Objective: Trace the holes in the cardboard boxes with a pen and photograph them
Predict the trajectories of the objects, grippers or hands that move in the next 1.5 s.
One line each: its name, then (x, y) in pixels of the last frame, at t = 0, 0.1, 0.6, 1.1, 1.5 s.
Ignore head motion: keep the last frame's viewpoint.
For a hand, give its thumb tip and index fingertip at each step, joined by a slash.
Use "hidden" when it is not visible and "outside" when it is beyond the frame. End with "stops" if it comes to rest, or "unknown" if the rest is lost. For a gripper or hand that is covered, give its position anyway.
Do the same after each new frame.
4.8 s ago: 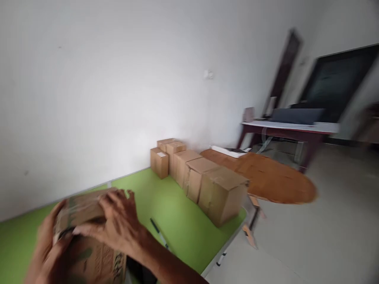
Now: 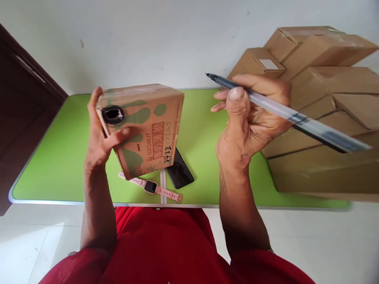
cardboard box with green print: (142, 129) (136, 130) (123, 133) (123, 136) (122, 136)
black and clear pen: (284, 112) (239, 132) (200, 160) (201, 155) (201, 155)
left hand: (132, 136)/(106, 91) (126, 140)/(102, 95) (113, 154)/(83, 101) (115, 156)/(82, 104) (115, 152)/(82, 104)
right hand: (226, 95)/(228, 88) (216, 120)/(211, 115) (209, 154)/(194, 152) (173, 182)/(181, 168) (180, 179)/(183, 179)

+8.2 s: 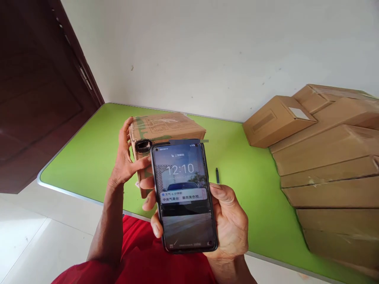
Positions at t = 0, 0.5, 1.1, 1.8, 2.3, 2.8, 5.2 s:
cardboard box with green print: (163, 133) (166, 152) (167, 150) (168, 154) (171, 149) (216, 143) (325, 152)
black smartphone: (184, 196) (212, 199) (201, 191) (204, 198) stops
left hand: (154, 164)/(134, 120) (157, 158)/(139, 116) (159, 161)/(141, 117) (144, 155)/(138, 118) (151, 139)/(147, 123) (207, 111)/(185, 105) (293, 239)/(284, 197)
right hand: (206, 178)/(172, 176) (220, 181)/(203, 182) (206, 180)/(207, 188) (180, 166)/(184, 148) (206, 130)/(187, 137) (272, 142)/(247, 134) outside

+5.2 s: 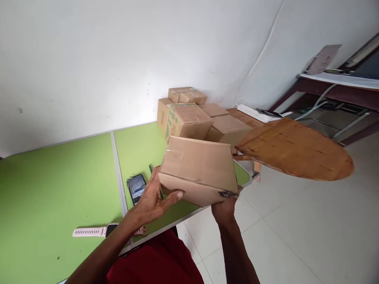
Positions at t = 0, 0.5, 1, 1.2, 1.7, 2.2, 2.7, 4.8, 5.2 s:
plain cardboard box with corner hole: (198, 170) (100, 198) (122, 167) (120, 166) (105, 162) (73, 166) (77, 178) (116, 186) (102, 200)
left hand: (181, 193)/(175, 168) (63, 196)/(73, 193) (34, 197)/(44, 176) (51, 198)/(49, 173) (114, 208)/(42, 159) (95, 203)/outside outside/(28, 194) unknown
right hand: (237, 180)/(221, 158) (87, 217)/(117, 151) (124, 158)/(113, 170) (124, 155)/(114, 164) (122, 152)/(107, 158) (116, 153)/(109, 162) (126, 151)/(114, 155) (132, 165)/(132, 180) (113, 166)/(108, 165)

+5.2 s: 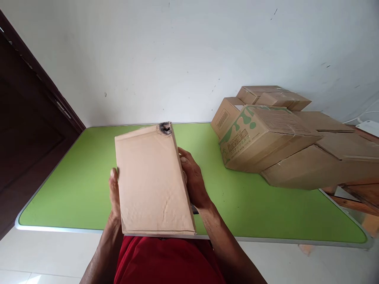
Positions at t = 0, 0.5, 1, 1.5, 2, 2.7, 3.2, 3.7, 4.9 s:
plain cardboard box with corner hole: (154, 181) (144, 176) (142, 168) (144, 166) (147, 168) (144, 167) (137, 164) hidden (147, 178)
black and clear pen: hidden (197, 175) (197, 175) (197, 175) (197, 175) (197, 175) (197, 175) (206, 187) (192, 165)

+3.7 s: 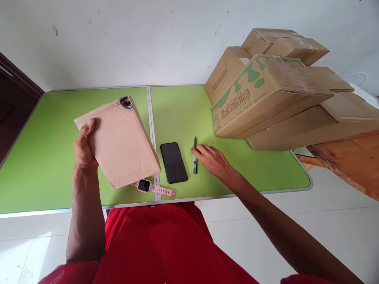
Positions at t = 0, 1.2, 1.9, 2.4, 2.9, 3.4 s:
black and clear pen: (195, 155) (195, 139) (209, 141) (248, 134) (189, 153) (187, 144)
right hand: (204, 153)/(192, 154) (161, 129)/(156, 127) (169, 133)/(165, 135) (216, 120)/(209, 115) (192, 148)/(181, 145) (165, 169)/(180, 153)

